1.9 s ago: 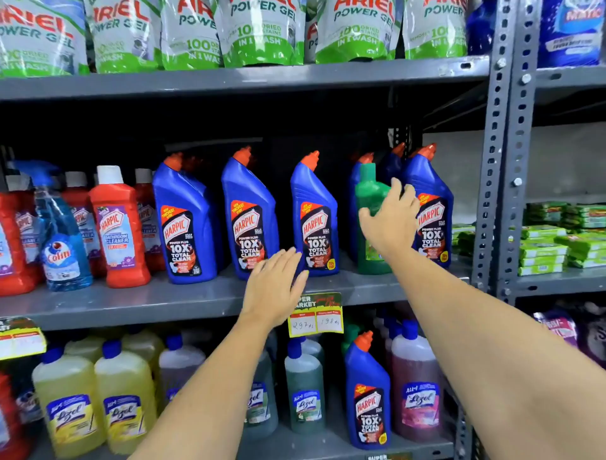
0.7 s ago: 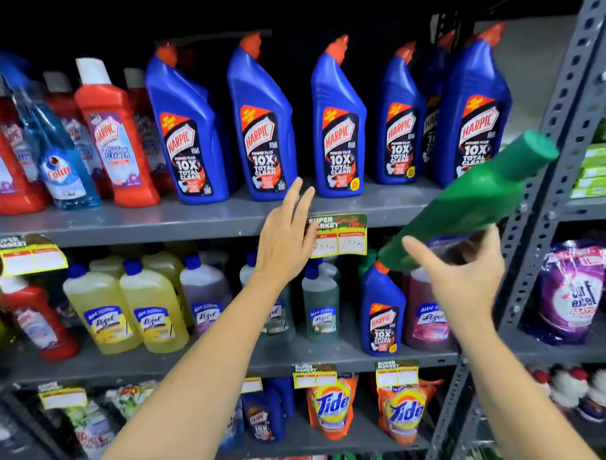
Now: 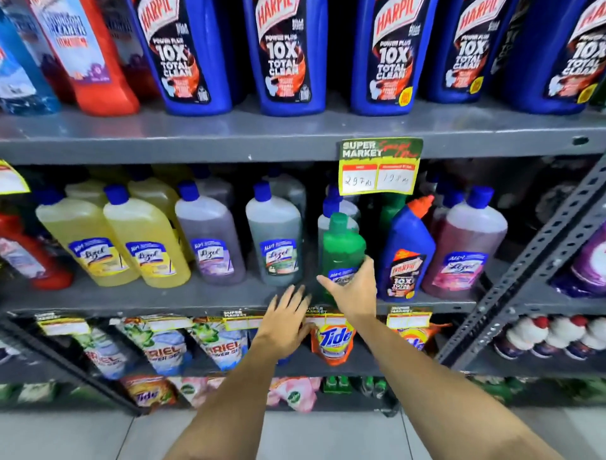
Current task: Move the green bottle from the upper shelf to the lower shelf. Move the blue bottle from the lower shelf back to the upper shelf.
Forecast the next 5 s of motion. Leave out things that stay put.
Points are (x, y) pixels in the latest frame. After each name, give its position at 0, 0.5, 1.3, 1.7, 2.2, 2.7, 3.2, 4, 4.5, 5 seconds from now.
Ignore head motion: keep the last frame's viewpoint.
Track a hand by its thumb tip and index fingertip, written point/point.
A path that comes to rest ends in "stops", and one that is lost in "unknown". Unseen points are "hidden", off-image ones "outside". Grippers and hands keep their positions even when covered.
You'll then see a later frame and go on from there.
blue Harpic bottle with orange cap: (405, 251) (405, 251) (407, 248) (451, 239) outside outside outside outside outside (494, 18)
left hand: (312, 320)/(307, 294) (310, 324)/(307, 293) (313, 325)/(307, 292) (337, 269)/(344, 236) (358, 134)/(342, 120) (357, 132)/(342, 130) (356, 130)/(345, 118) (357, 131)/(343, 122) (356, 127)/(341, 128) (324, 242)/(315, 204)
right hand: (318, 277)/(352, 258) (321, 276)/(359, 259) (375, 266)/(430, 251) (398, 265)/(460, 239) (500, 12)/outside (445, 47)/outside (429, 81)/(538, 16) (431, 78)/(534, 17) (434, 77)/(538, 24) (375, 230)/(393, 196)

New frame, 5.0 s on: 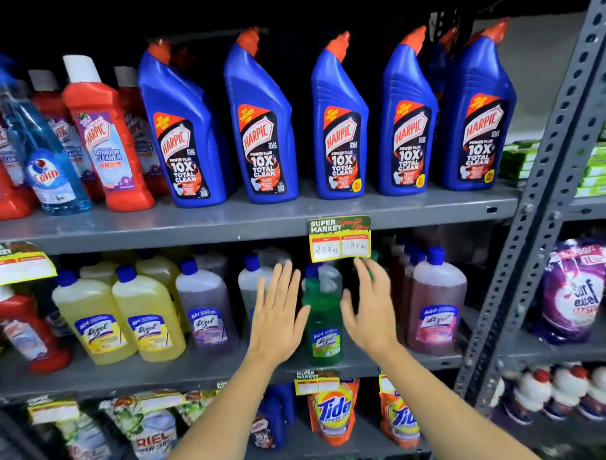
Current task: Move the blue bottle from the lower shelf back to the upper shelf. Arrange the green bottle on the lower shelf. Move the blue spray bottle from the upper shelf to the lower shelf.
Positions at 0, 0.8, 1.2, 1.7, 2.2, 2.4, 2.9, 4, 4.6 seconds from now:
green Lizol bottle: (323, 322) (319, 313) (361, 309) (375, 307) (377, 304) (379, 308) (379, 308) hidden hidden
blue Colin spray bottle: (40, 147) (40, 147) (40, 147) (40, 147) (40, 147) (40, 147) (40, 147) (33, 141) (22, 138)
left hand: (305, 304)/(295, 270) (307, 391)/(296, 357) (308, 395)/(296, 359) (307, 396)/(297, 358) (305, 395)/(296, 359) (307, 390)/(294, 363) (189, 325)/(184, 293) outside outside
right hand: (346, 289)/(358, 259) (304, 335)/(340, 295) (343, 329)/(383, 293) (358, 326)/(397, 290) (361, 324)/(398, 287) (354, 331)/(405, 304) (204, 278)/(201, 261) (31, 167)/(68, 130) (21, 173)/(51, 151)

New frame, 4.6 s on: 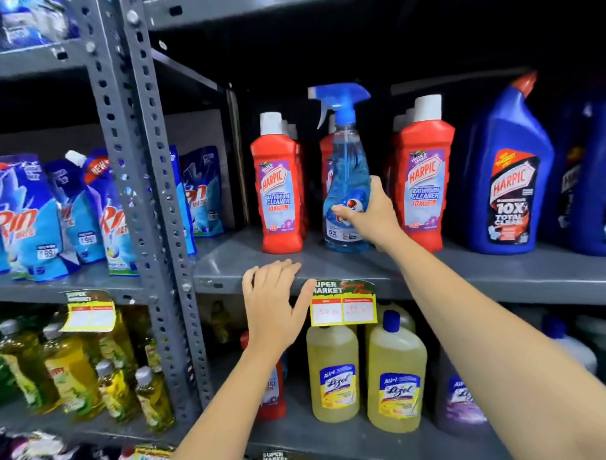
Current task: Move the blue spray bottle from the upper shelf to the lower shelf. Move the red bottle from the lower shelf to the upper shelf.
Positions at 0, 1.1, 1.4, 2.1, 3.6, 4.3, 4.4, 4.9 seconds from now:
blue Colin spray bottle: (347, 175) (316, 387) (323, 383) (325, 379) (317, 385) stops
red Harpic bottle with white cap: (272, 384) (272, 384) (272, 384) (272, 384) (330, 168) (344, 187) (345, 187) (343, 182)
left hand: (309, 279)/(299, 268) (279, 454)/(278, 417) (282, 459)/(279, 431) outside/(277, 430) (268, 296)/(268, 267) (293, 291)/(292, 268) stops
right hand: (332, 210)/(355, 189) (311, 428)/(324, 382) (320, 419)/(331, 389) (318, 427)/(351, 385) (319, 161)/(333, 149) (329, 257)/(346, 222) (331, 255)/(346, 224) (333, 242)/(349, 212)

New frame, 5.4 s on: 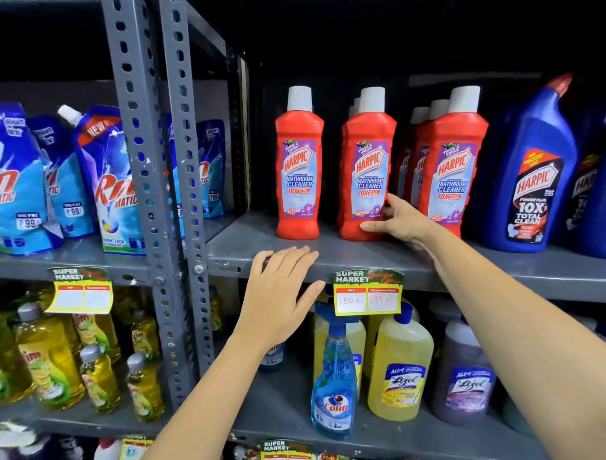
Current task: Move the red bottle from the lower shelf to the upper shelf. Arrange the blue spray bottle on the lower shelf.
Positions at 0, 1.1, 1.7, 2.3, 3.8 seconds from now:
blue Colin spray bottle: (334, 375) (334, 375) (333, 373) (306, 363) (259, 350)
left hand: (319, 279)/(313, 254) (312, 304)/(303, 262) (286, 447)/(281, 412) outside/(276, 433) outside/(272, 427)
right hand: (361, 231)/(367, 203) (392, 181)/(398, 178) (340, 399)/(349, 366) (306, 402)/(321, 372) (262, 381)/(272, 352)

